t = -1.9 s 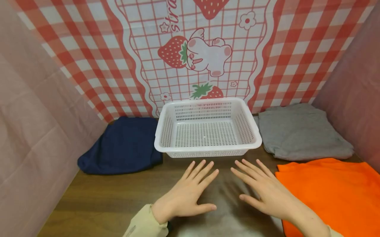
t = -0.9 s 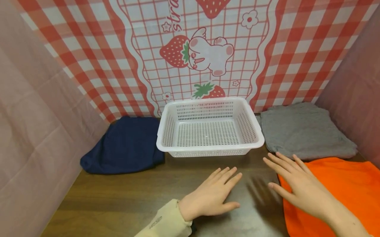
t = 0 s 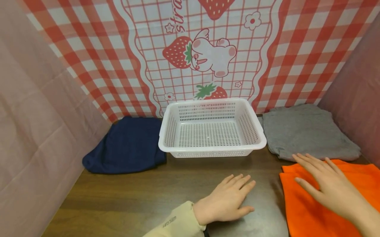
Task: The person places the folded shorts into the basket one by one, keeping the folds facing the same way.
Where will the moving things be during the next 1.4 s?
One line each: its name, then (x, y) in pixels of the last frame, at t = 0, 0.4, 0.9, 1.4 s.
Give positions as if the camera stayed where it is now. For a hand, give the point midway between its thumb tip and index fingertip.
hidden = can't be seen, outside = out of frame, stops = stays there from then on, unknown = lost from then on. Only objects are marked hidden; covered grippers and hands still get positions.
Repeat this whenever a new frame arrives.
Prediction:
left hand: (258, 194) (262, 200) (268, 205) (270, 207)
right hand: (295, 167) (300, 165) (310, 168) (325, 169)

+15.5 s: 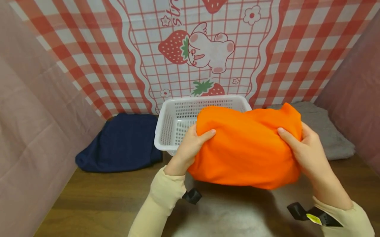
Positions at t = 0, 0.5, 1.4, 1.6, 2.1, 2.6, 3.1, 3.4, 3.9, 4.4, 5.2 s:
folded orange shorts: (246, 146) (233, 140) (222, 126) (221, 126) (218, 120) (215, 113) (212, 111) (211, 114) (209, 116) (209, 119) (206, 124)
left hand: (219, 127) (206, 123) (194, 110) (193, 110) (190, 105) (189, 97) (187, 97) (188, 100) (188, 100) (188, 104) (188, 114)
right hand: (281, 128) (268, 120) (255, 102) (254, 102) (250, 96) (249, 88) (242, 89) (240, 94) (241, 97) (239, 99) (230, 108)

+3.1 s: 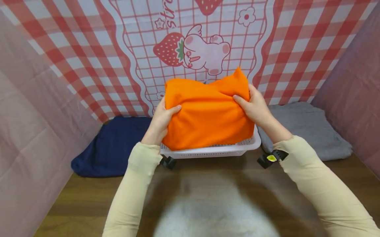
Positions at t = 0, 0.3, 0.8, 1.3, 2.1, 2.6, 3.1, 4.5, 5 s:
folded orange shorts: (208, 113) (207, 116) (206, 118) (205, 121) (203, 126) stops
left hand: (182, 100) (184, 102) (184, 102) (184, 106) (185, 117) (184, 118) (184, 123) (184, 117) (182, 118)
right hand: (238, 91) (236, 95) (237, 98) (235, 100) (226, 109) (227, 111) (225, 118) (227, 114) (226, 112)

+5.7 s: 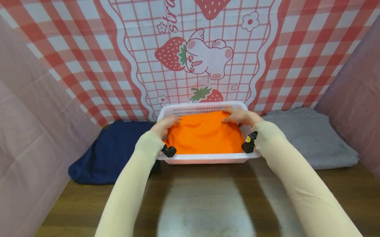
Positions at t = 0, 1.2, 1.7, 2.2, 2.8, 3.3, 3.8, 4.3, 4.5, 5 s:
left hand: (185, 122) (181, 125) (185, 131) (185, 141) (186, 145) (191, 152) (195, 153) (191, 153) (192, 153) (195, 154)
right hand: (225, 116) (225, 120) (227, 117) (234, 132) (230, 139) (231, 150) (231, 153) (235, 154) (240, 154) (238, 146)

